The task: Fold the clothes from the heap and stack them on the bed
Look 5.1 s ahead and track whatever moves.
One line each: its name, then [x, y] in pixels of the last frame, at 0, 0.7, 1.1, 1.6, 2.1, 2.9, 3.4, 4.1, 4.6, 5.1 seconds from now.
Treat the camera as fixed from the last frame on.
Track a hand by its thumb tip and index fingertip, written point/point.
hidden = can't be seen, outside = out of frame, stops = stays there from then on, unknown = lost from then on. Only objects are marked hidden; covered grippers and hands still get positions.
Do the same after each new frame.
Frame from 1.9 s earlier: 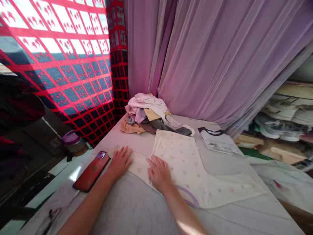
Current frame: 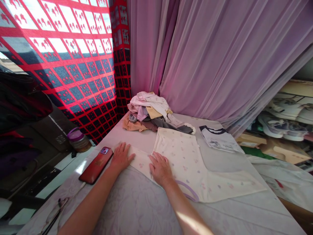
cream long-sleeve shirt with purple collar: [181, 164] [181, 165] [181, 164] [180, 164] [179, 163] [176, 162] [171, 161] stops
phone in red-brown case: [96, 165] [89, 171] [92, 168] stops
left hand: [132, 154]/[129, 146] [117, 152]/[115, 149] [132, 155]/[132, 149] [133, 151]/[130, 142] [135, 151]/[130, 143] [146, 156]/[147, 150] [149, 163]/[155, 159] stops
right hand: [151, 164]/[149, 156] [151, 164]/[149, 156] [151, 164]/[149, 156] [151, 164]/[149, 156] [150, 166]/[150, 156] [166, 136]/[164, 134] [160, 127]/[160, 128] [161, 134]/[160, 132] [161, 131]/[159, 130] [158, 124]/[161, 122]

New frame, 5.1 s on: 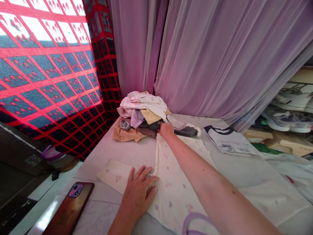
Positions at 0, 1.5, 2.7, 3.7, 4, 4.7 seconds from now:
cream long-sleeve shirt with purple collar: [180, 180] [187, 180] [183, 175] [181, 175] [183, 177] [186, 175]
left hand: [152, 188]/[158, 179] [154, 187]/[155, 172] [163, 152]/[162, 144] [175, 147]/[169, 139] [175, 149]/[169, 140] [170, 182]/[167, 166]
right hand: [157, 129]/[160, 126] [193, 153]/[193, 145] [217, 150]/[211, 147] [186, 146]/[186, 139] [192, 147]/[194, 140] [201, 178]/[198, 164]

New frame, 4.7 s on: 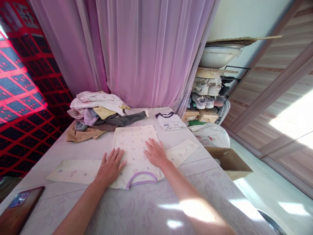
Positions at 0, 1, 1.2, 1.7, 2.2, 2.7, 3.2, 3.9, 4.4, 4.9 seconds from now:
left hand: [124, 162]/[123, 152] [120, 170]/[120, 158] [130, 164]/[131, 155] [180, 172]/[178, 159] [173, 164]/[170, 154] [175, 169]/[172, 155] [177, 168]/[172, 155] [151, 186]/[150, 168] [157, 198]/[159, 180] [130, 182]/[129, 180]
right hand: [145, 152]/[145, 144] [189, 142]/[192, 139] [186, 140]/[188, 138] [189, 139]/[190, 139] [173, 152]/[167, 146] [179, 146]/[178, 139] [187, 145]/[186, 141] [185, 155]/[183, 151] [186, 155]/[183, 150] [157, 179]/[156, 181]

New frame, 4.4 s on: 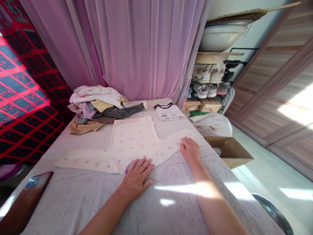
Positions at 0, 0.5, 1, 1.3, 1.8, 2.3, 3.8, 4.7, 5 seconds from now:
cream long-sleeve shirt with purple collar: [135, 140] [136, 141] [135, 141] [135, 141] [135, 141] [134, 139] [136, 144] [137, 148] [135, 147]
left hand: [153, 181]/[155, 166] [127, 167]/[127, 166] [127, 169]/[126, 170] [123, 168]/[123, 172] [125, 173]/[125, 174] [133, 165]/[133, 154] [112, 133]/[114, 133] [115, 121]/[113, 124] [116, 124]/[116, 123]
right hand: [182, 143]/[181, 139] [153, 165]/[152, 167] [153, 162]/[152, 164] [154, 163]/[153, 165] [155, 166]/[153, 169] [144, 167]/[142, 155] [155, 130]/[153, 131] [151, 118]/[152, 118] [146, 121]/[146, 117]

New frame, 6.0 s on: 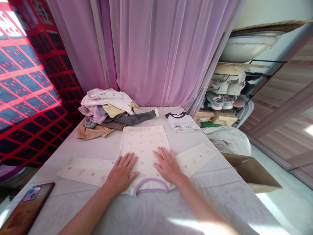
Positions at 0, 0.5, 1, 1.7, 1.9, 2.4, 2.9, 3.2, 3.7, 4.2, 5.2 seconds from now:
left hand: [138, 170]/[137, 156] [142, 187]/[143, 170] [142, 196]/[144, 179] [140, 200]/[141, 181] [139, 200]/[141, 181] [139, 200]/[141, 181] [145, 197]/[144, 182] [161, 162]/[155, 153] [141, 156]/[140, 161] [117, 158]/[123, 166] [114, 167]/[114, 173]
right hand: [154, 163]/[154, 151] [152, 181]/[151, 166] [157, 194]/[155, 176] [161, 187]/[156, 184] [173, 170]/[168, 172] [203, 153]/[208, 150] [205, 147]/[205, 148] [165, 149]/[165, 143] [164, 129]/[163, 129] [152, 130]/[154, 126] [145, 132]/[148, 127]

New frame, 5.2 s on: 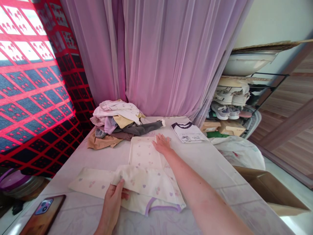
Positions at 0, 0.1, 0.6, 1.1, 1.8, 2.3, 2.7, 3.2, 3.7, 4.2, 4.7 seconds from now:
left hand: [126, 179]/[124, 185] [126, 179]/[125, 185] [124, 176]/[124, 180] [121, 176]/[116, 166] [119, 175]/[123, 168] [142, 142]/[140, 142] [161, 143]/[161, 144] [160, 144]/[160, 142] [166, 154]/[165, 145] [170, 169]/[169, 158] [161, 178]/[162, 165]
right hand: [153, 141]/[155, 136] [152, 143]/[153, 138] [154, 164]/[155, 153] [157, 190]/[157, 172] [171, 201]/[168, 197] [175, 199]/[169, 195] [175, 198]/[172, 199] [176, 195]/[174, 197] [169, 206]/[165, 187] stops

